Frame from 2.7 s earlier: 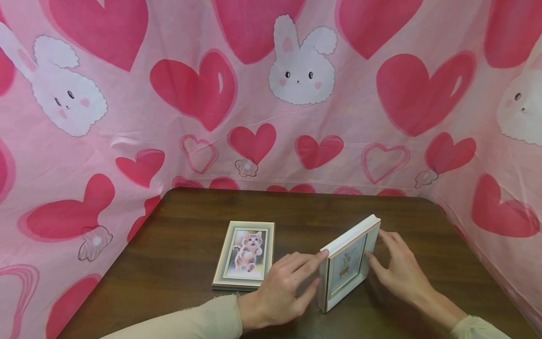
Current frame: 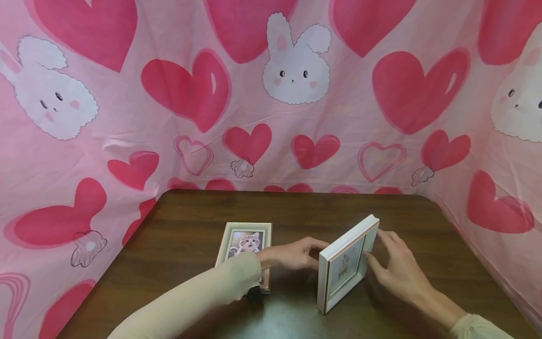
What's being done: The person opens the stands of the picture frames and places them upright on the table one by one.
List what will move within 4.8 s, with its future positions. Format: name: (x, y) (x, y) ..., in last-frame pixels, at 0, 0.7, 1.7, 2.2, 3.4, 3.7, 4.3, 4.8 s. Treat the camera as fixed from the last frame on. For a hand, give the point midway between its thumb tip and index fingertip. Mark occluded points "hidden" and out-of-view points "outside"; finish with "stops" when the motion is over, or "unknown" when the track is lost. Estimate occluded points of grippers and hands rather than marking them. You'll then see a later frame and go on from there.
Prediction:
white picture frame with plant print: (347, 264) (346, 263) (341, 259) (339, 257) (337, 254) stops
left hand: (336, 265) (334, 264) (326, 255) (324, 253) (327, 242) (326, 241) (299, 209) (311, 245)

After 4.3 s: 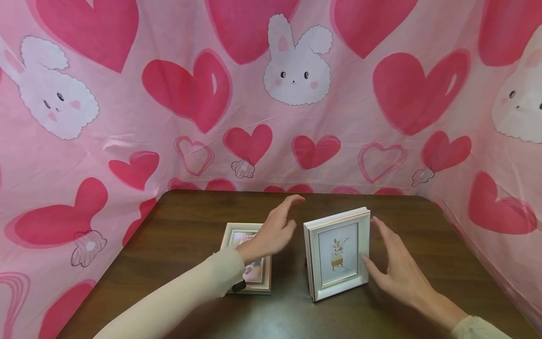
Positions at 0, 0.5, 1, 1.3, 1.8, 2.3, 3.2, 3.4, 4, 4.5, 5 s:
white picture frame with plant print: (338, 254) (338, 254) (338, 254) (338, 253) (339, 252) (339, 252) (340, 249) (340, 248) (341, 245) (341, 244) (343, 241)
left hand: (300, 210) (312, 246) (316, 253) (316, 251) (317, 250) (318, 251) (318, 244) (318, 242) (319, 237) (320, 234) (322, 230)
right hand: (371, 241) (372, 246) (370, 249) (370, 250) (368, 251) (366, 251) (368, 252) (368, 252) stops

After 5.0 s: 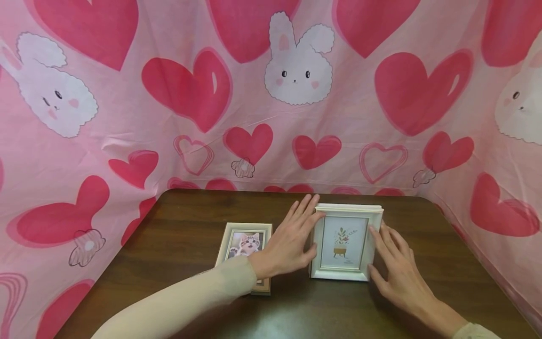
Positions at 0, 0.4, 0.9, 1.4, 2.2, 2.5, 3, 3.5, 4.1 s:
white picture frame with plant print: (344, 242) (346, 240) (350, 240) (352, 238) stops
left hand: (322, 231) (326, 229) (330, 228) (332, 226) (335, 225) (336, 225) (327, 220) (309, 242) (294, 263)
right hand: (373, 252) (376, 250) (379, 248) (382, 246) (385, 245) (385, 244) (388, 249) (361, 264) (338, 270)

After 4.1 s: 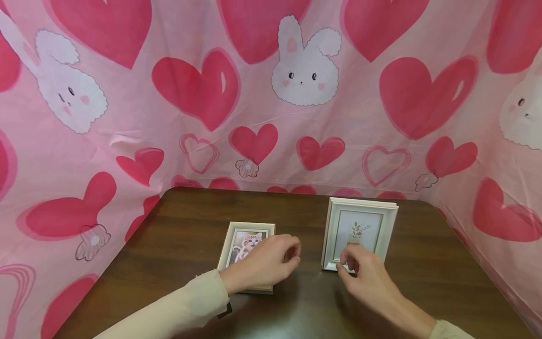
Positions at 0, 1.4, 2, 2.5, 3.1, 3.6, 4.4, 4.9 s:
left hand: (298, 263) (247, 254) (229, 243) (226, 244) (226, 254) stops
right hand: (341, 270) (298, 268) (287, 261) (279, 258) (271, 256) (269, 258) stops

